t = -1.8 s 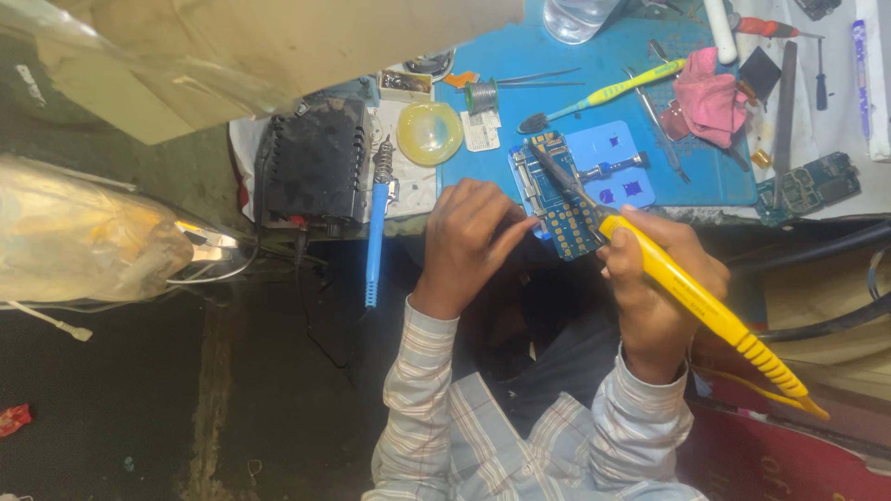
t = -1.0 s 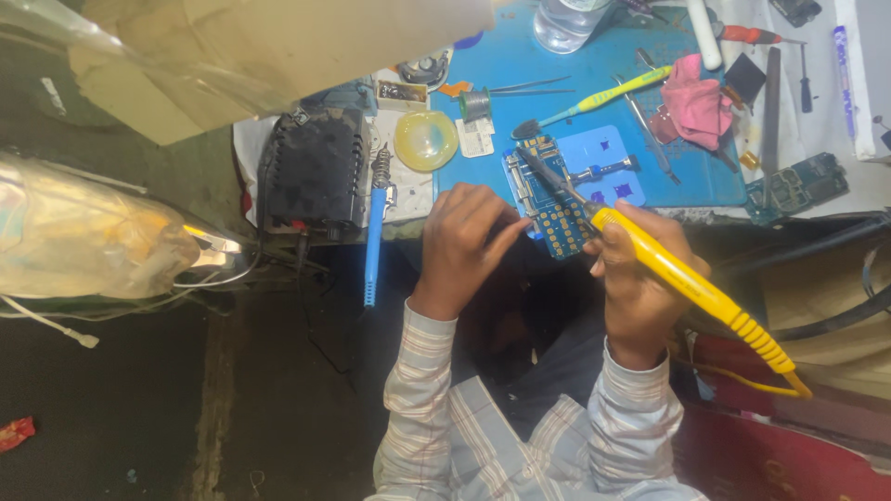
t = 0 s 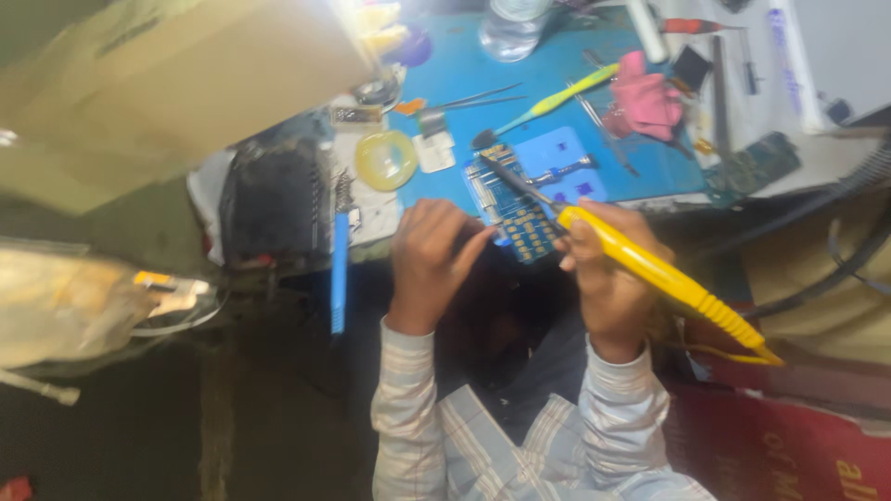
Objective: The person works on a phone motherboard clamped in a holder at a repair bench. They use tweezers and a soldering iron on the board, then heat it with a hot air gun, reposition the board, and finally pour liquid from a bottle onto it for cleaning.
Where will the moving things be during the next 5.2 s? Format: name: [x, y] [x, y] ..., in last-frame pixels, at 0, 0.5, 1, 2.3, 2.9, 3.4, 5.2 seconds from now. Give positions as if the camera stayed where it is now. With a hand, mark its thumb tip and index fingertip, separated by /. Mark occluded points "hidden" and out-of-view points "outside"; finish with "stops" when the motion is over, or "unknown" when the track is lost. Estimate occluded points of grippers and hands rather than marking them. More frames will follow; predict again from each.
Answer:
yellow soldering iron: [626, 255] [675, 324] [623, 309] [592, 311] [661, 345] [639, 320] hidden
left hand: [487, 232]/[469, 234] [641, 343]/[637, 294] [623, 314]/[628, 293] [606, 331]/[611, 314] [565, 327]/[562, 303] [538, 329]/[528, 320] [539, 330]/[526, 312]
right hand: [581, 225]/[587, 206] [703, 336]/[664, 303] [618, 389]/[579, 381] [596, 369]/[606, 331] [615, 345]/[624, 341] [619, 325]/[614, 338] unknown

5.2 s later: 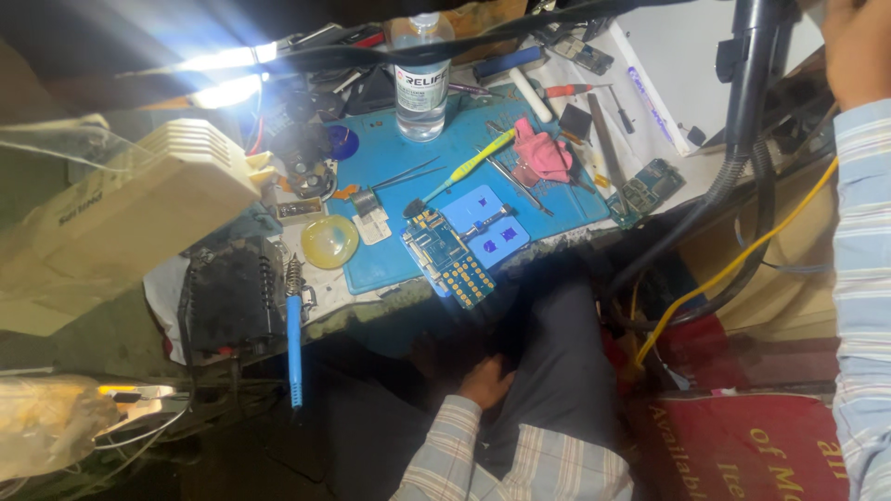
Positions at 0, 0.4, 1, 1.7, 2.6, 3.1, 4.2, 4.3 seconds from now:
yellow soldering iron: hidden hidden outside outside outside outside [818, 2] [818, 2]

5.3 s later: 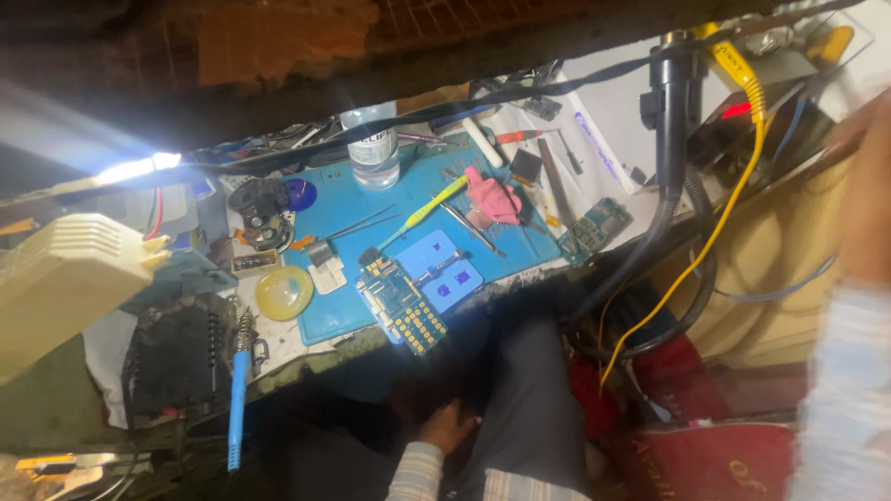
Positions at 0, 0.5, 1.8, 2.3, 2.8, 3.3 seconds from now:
black hot air gun: [674, 109] [675, 102] [559, 328] [520, 325] [501, 291] [471, 288]
left hand: [484, 415]/[458, 392] [476, 419]/[467, 409] [579, 376]/[571, 372] [548, 371]/[554, 363] [458, 369]/[465, 355] [464, 351]/[475, 347]
right hand: [803, 103]/[827, 88] [650, 133]/[688, 109] [613, 437]/[572, 377] [631, 385]/[620, 342] [631, 327]/[603, 298] [609, 300]/[570, 285]

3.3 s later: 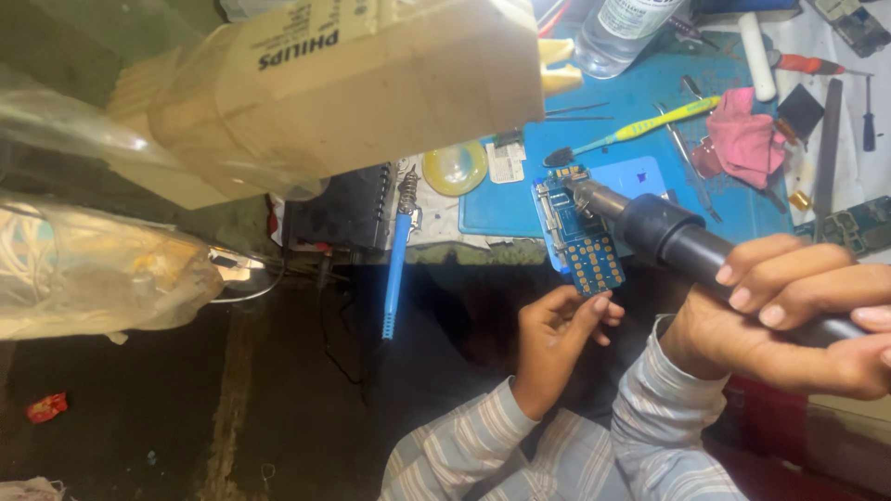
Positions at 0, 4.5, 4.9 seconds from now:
black hot air gun: [700, 255] hidden [833, 307]
blue phone motherboard: [581, 231] [558, 223] [558, 223]
solder wire spool: [508, 136] [526, 69] [534, 76]
left hand: [600, 302]/[609, 301] [506, 117]/[515, 84] [563, 325]/[568, 315]

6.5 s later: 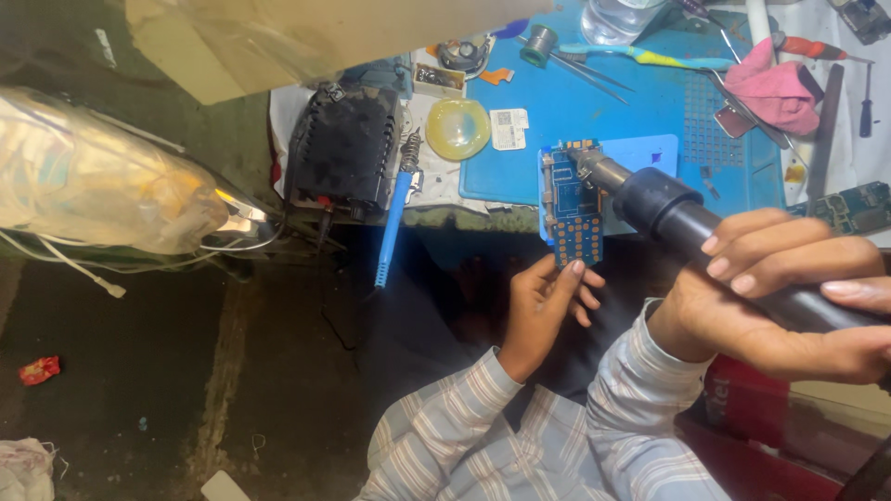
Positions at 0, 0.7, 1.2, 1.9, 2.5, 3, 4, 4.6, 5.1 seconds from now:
black hot air gun: [692, 230] [696, 229] [699, 229] [705, 228] [715, 226] [712, 223] [703, 226] [720, 234] [713, 232]
right hand: outside/[813, 279] outside/[814, 282] outside/[799, 284] outside/[811, 279] outside/[856, 269] outside/[847, 265] outside/[822, 272] outside/[856, 283] outside/[837, 277]

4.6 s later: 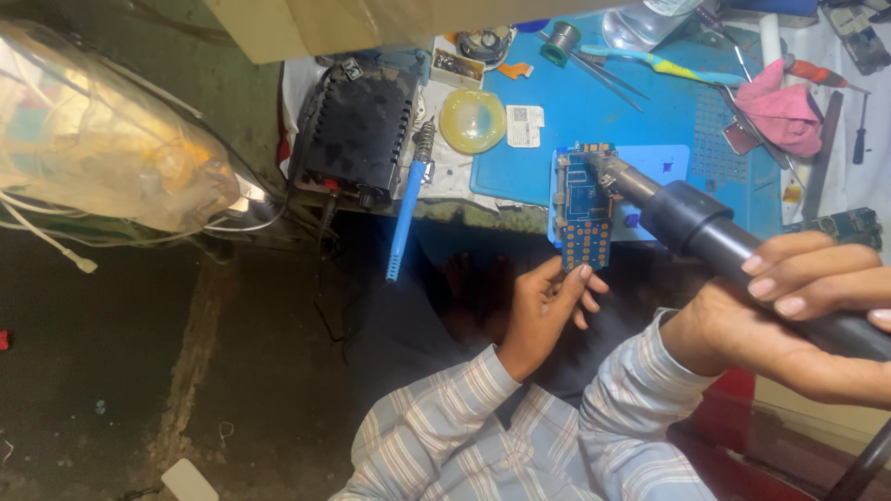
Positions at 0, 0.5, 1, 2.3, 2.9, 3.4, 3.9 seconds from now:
right hand: outside/[852, 300] outside/[836, 294] outside/[842, 294] outside/[842, 296] outside/[852, 299] outside/[848, 296] [890, 368]/[869, 299]

